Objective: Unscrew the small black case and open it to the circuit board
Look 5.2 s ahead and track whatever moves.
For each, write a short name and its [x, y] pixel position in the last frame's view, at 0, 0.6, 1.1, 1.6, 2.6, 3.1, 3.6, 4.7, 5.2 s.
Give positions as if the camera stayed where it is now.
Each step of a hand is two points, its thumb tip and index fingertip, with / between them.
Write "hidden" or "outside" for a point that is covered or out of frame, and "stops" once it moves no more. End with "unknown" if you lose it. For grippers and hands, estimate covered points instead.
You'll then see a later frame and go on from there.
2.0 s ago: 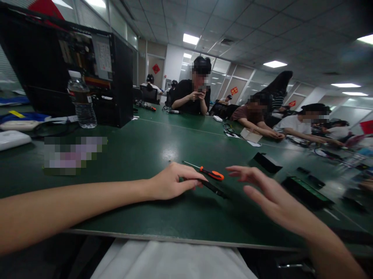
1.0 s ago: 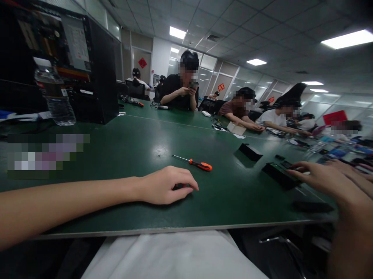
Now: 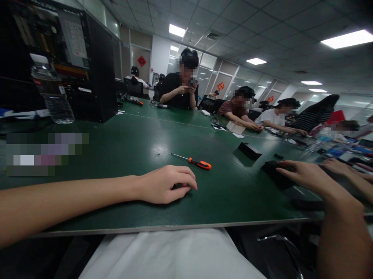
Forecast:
orange and black screwdriver: [195, 163] [195, 163] [195, 163] [195, 163] [195, 163] [195, 163] [195, 163] [199, 171] [198, 153]
small black case: [249, 151] [249, 151] [249, 151] [249, 151] [249, 151] [249, 151] hidden [176, 161] [175, 163]
left hand: [189, 191]/[198, 195] [189, 191]/[196, 196] [188, 192]/[195, 197] [188, 192]/[195, 198] [188, 192]/[194, 198] [188, 192]/[195, 198] [188, 193]/[194, 199] [180, 164]/[183, 156] [181, 165]/[184, 158]
right hand: [276, 168]/[276, 166] [276, 167]/[276, 165] [278, 168]/[282, 171] [277, 145]/[283, 152] [263, 156]/[276, 164] [268, 150]/[267, 153] unknown

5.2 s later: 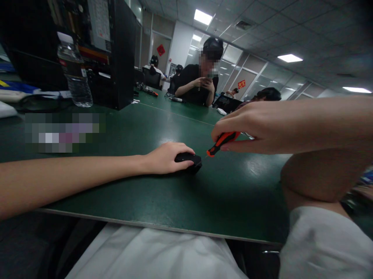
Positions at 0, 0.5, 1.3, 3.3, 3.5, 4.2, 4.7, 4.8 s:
orange and black screwdriver: [214, 154] [218, 131] [212, 138] [228, 151] [225, 135] [219, 129] [213, 129] [214, 130]

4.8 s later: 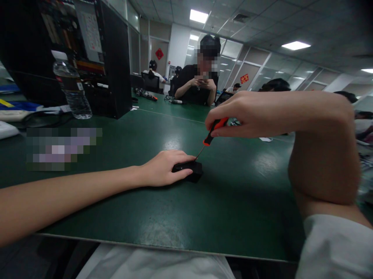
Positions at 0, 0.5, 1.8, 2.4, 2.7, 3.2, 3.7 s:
orange and black screwdriver: [209, 139] [209, 139] hidden [190, 139] [188, 133] stops
right hand: [214, 136]/[209, 135] [212, 136]/[209, 135] [182, 145]/[185, 150] [178, 127]/[182, 134] [177, 119]/[178, 126] stops

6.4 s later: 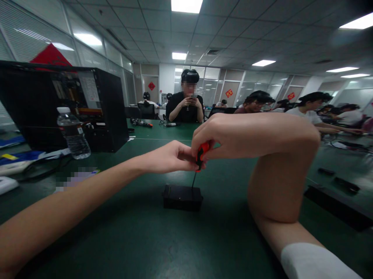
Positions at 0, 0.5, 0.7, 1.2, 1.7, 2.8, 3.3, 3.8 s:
orange and black screwdriver: [199, 161] [197, 160] [197, 161] [189, 167] [188, 170] stops
left hand: [201, 172]/[207, 168] [202, 175]/[205, 166] [200, 175]/[207, 171] [186, 183]/[192, 183] [187, 183]/[191, 184] [187, 184]/[191, 182] stops

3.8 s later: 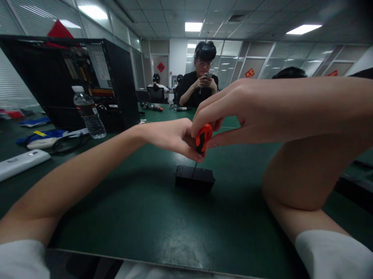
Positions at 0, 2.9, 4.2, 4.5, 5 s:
orange and black screwdriver: [200, 147] [211, 160] [238, 184] [240, 196] [227, 186]
small black case: [195, 178] [207, 174] [190, 187] [190, 187] [187, 179]
left hand: [201, 165]/[204, 159] [219, 187]/[214, 177] [200, 209]/[196, 183] [201, 206]/[198, 183] [198, 192]/[193, 176]
right hand: [209, 142]/[198, 149] [202, 150]/[222, 152] [240, 186]/[236, 181] [248, 213]/[236, 205] [227, 191]/[222, 189]

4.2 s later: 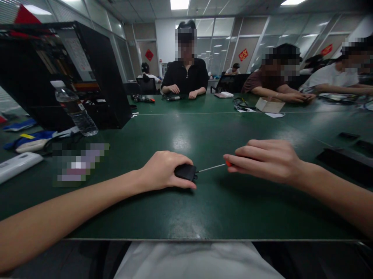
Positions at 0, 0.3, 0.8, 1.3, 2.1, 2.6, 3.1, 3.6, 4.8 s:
orange and black screwdriver: [230, 164] [231, 174] [220, 167] [218, 168] [216, 173] [218, 169] [222, 163] [223, 160] [219, 166]
small black case: [185, 172] [185, 172] [181, 165] [180, 166] [186, 172] [182, 172] [181, 167] [182, 167] [192, 179]
left hand: [196, 190]/[191, 169] [197, 188]/[193, 168] [193, 176]/[188, 163] [189, 165]/[187, 164] [196, 184]/[197, 166] [180, 182]/[185, 164] [177, 176]/[180, 159] [177, 172]/[179, 159] [184, 186]/[188, 169]
right hand: [231, 165]/[228, 161] [238, 188]/[227, 182] [219, 172]/[215, 170] [217, 173]/[214, 171] [209, 178]/[203, 169] [212, 175]/[210, 172] [215, 167]/[212, 166] [217, 164]/[214, 162] [218, 171]/[213, 165]

